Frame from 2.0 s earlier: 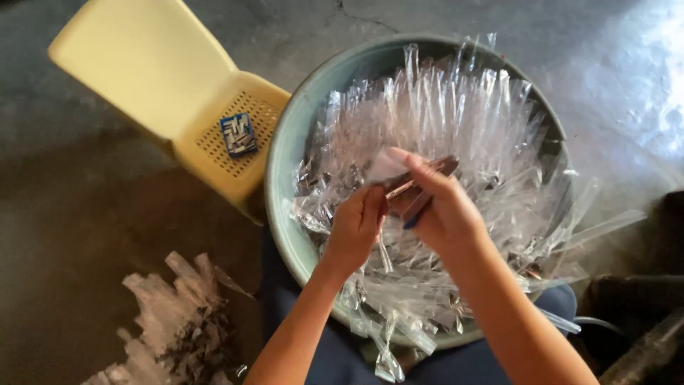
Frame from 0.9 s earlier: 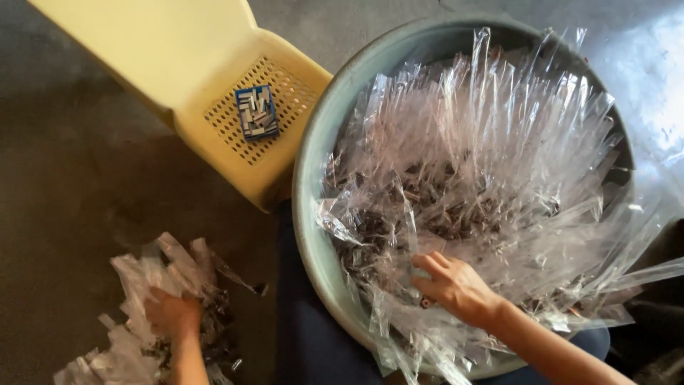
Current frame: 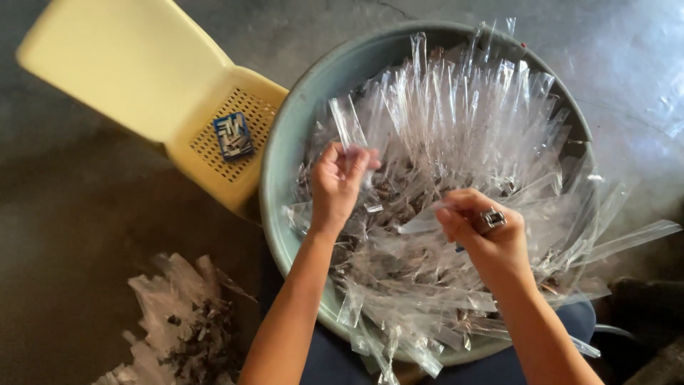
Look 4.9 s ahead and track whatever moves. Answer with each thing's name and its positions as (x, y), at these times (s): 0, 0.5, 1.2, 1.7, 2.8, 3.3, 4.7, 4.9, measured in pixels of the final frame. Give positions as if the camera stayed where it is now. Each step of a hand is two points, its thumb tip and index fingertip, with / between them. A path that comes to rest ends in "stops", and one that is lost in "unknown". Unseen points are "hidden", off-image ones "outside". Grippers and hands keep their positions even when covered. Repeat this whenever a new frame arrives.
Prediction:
metal stapler with blue end: (486, 222) (478, 205) (455, 206) (500, 186) (595, 144) (546, 187) (430, 196) (433, 182)
bunch of clear plastic packets: (422, 221) (413, 224) (393, 228) (406, 201) (460, 174) (461, 197) (389, 214) (396, 246)
left hand: (371, 154)/(365, 155) (383, 208)/(393, 202) (381, 229)/(399, 212) (361, 202)/(369, 180) (405, 214)/(396, 219) (357, 174)/(356, 168) (400, 232)/(393, 240) (400, 265)/(395, 284)
right hand: (439, 212)/(440, 217) (432, 197)/(437, 187) (412, 210)/(407, 182) (443, 185)/(451, 174) (533, 138)/(540, 134) (490, 179)/(497, 169) (425, 152)/(396, 181) (414, 140)/(418, 182)

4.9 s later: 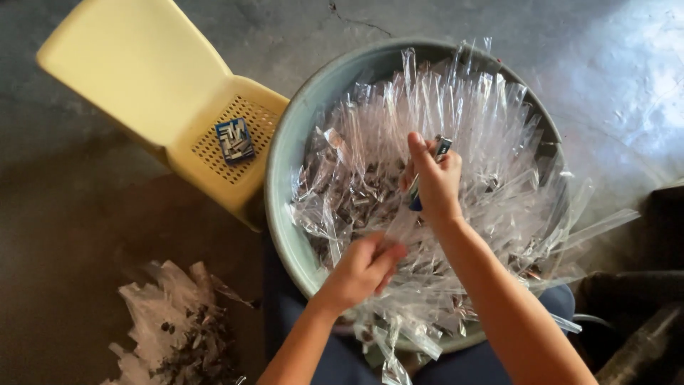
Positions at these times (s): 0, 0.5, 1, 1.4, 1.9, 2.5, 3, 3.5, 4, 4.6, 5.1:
metal stapler with blue end: (430, 171) (433, 187) (435, 199) (509, 209) (499, 198) (473, 210) (463, 203) (545, 195) (477, 188) (446, 185) (423, 182)
bunch of clear plastic packets: (398, 230) (111, 300) hidden hidden hidden hidden hidden hidden hidden hidden hidden
bunch of clear plastic packets: hidden hidden hidden (458, 208) (437, 204) (425, 219) (405, 221) (463, 218) (423, 197) (407, 204) (394, 241)
left hand: (402, 248)/(398, 266) (127, 316)/(118, 323) (248, 180)/(244, 163) (373, 145)/(371, 144) (414, 198)/(401, 183) (398, 197)/(380, 173) (412, 219)/(404, 191) (343, 263)/(349, 266) (416, 203)/(418, 199) (410, 210)/(413, 235) (398, 258)/(385, 274)
right hand: (412, 134)/(416, 172) (396, 203)/(387, 203) (416, 207)/(415, 200) (471, 205)/(472, 202) (464, 189)/(462, 156) (427, 219)/(424, 186) (414, 213)/(418, 204) (492, 189)/(499, 182) (437, 192)/(437, 177) (423, 154)/(422, 140) (400, 155)/(405, 197)

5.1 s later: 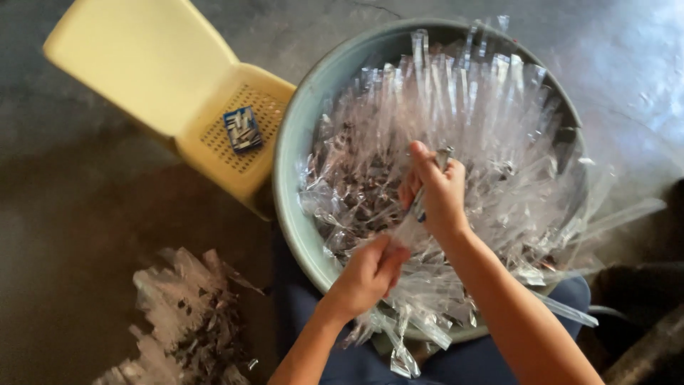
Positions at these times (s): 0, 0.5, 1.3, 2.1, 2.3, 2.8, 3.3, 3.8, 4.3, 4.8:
metal stapler with blue end: (436, 173) (515, 125) (491, 110) (523, 148) (582, 147) (520, 153) (492, 166) (453, 161) (434, 157) (510, 143)
bunch of clear plastic packets: (404, 233) (146, 297) hidden hidden hidden hidden hidden hidden hidden hidden
bunch of clear plastic packets: hidden hidden hidden (462, 176) (496, 189) (446, 188) (420, 202) (409, 182) (397, 223) (165, 302)
left hand: (407, 251)/(394, 267) (164, 315)/(141, 317) (393, 117)/(374, 112) (449, 156)/(447, 154) (408, 149)/(403, 149) (417, 187)/(417, 148) (408, 221)/(427, 189) (410, 189)/(420, 221) (406, 253)/(393, 273) (184, 320)/(160, 327)
right hand: (413, 145)/(417, 188) (488, 111)/(488, 117) (470, 118)/(468, 112) (486, 122)/(486, 125) (537, 138)/(532, 144) (463, 164)/(466, 153) (440, 182)/(439, 168) (425, 131)/(426, 114) (412, 122)/(411, 156) (481, 134)/(481, 130)

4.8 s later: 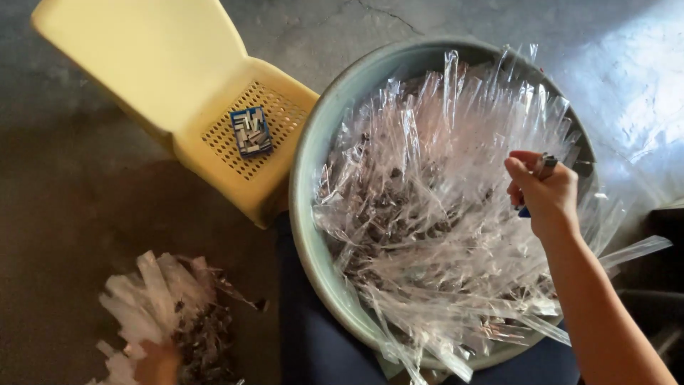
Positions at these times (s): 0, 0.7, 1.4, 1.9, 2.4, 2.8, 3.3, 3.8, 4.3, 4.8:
metal stapler with blue end: (540, 176) (524, 206) (614, 211) outside (571, 248) (555, 235) (572, 248) (538, 228) (501, 236) (486, 191)
bunch of clear plastic packets: hidden hidden (538, 217) (620, 237) (489, 260) (476, 269) (485, 276) (470, 262) (441, 233) (412, 268)
left hand: (162, 340)/(134, 348) (405, 130)/(366, 116) (486, 207)/(486, 179) (428, 209)/(421, 201) (461, 232)/(426, 226) (474, 254)/(463, 249) (451, 258)/(464, 255) (498, 286)/(488, 266) (439, 240)/(435, 264) (374, 314)/(374, 323)
right hand: (510, 164)/(509, 159) (491, 198)/(493, 193) (573, 199)/(573, 160) outside (513, 258)/(506, 210) (491, 237)/(490, 230) (515, 257)/(507, 243) (477, 242)/(485, 230) (496, 200)/(453, 191) (476, 150)/(476, 188)

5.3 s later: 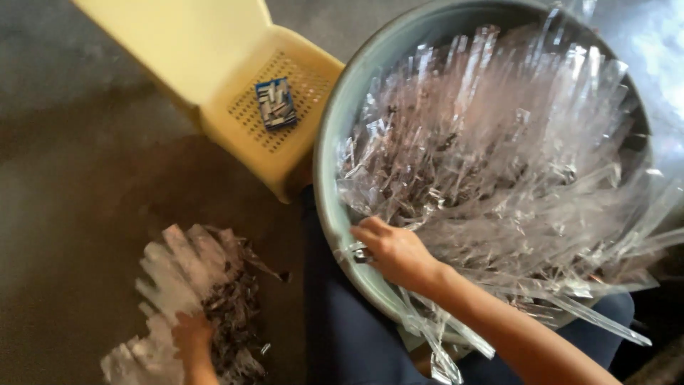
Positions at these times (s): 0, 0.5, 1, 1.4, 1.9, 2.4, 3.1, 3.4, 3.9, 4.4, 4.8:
metal stapler with blue end: (361, 253) (544, 244) outside (676, 244) (580, 208) (603, 202) (558, 197) (570, 199) (550, 205) (587, 200) (584, 211)
bunch of clear plastic packets: hidden (568, 265) outside outside (648, 240) (645, 248) (600, 264) (592, 257) (585, 266) (624, 240) (656, 285)
left hand: (194, 310)/(171, 314) (471, 272)/(478, 281) (474, 223)/(468, 207) (471, 148)/(477, 147) (547, 187)/(524, 182) (532, 208)/(529, 210) (488, 188)/(482, 218) (474, 192)/(457, 237) (487, 202)/(461, 233) (507, 216)/(508, 215) (521, 246)/(511, 210)
right hand: (375, 250)/(354, 234) (500, 243)/(502, 236) outside (623, 227)/(627, 219) (539, 195)/(537, 188) (556, 199)/(555, 176) (507, 211)/(507, 193) (516, 201)/(522, 190) (504, 219)/(504, 200) (541, 199)/(535, 168) (522, 221)/(526, 204)

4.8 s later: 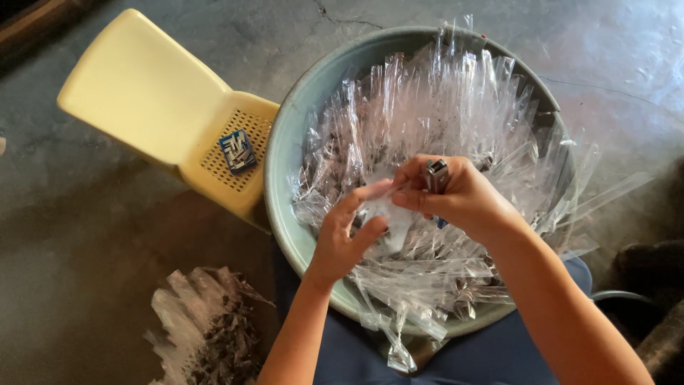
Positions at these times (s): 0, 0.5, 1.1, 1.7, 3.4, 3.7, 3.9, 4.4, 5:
metal stapler with blue end: (437, 183) (460, 166) (427, 178) (403, 198) hidden hidden (444, 201) (462, 284) (464, 202)
bunch of clear plastic packets: (391, 217) (397, 210) (388, 219) (366, 208) (193, 320) (203, 324) (203, 324) hidden hidden
left hand: (393, 222)/(389, 194) (372, 198)/(381, 191) (408, 222)/(404, 224) (369, 201)/(378, 228) (250, 323)/(219, 330) (279, 329)/(242, 340) (262, 324)/(219, 336) (324, 291)/(349, 279) (352, 205)/(354, 202)
right hand: (392, 201)/(394, 187) (417, 170)/(421, 163) (386, 201)/(392, 189) (379, 176)/(379, 163) unknown

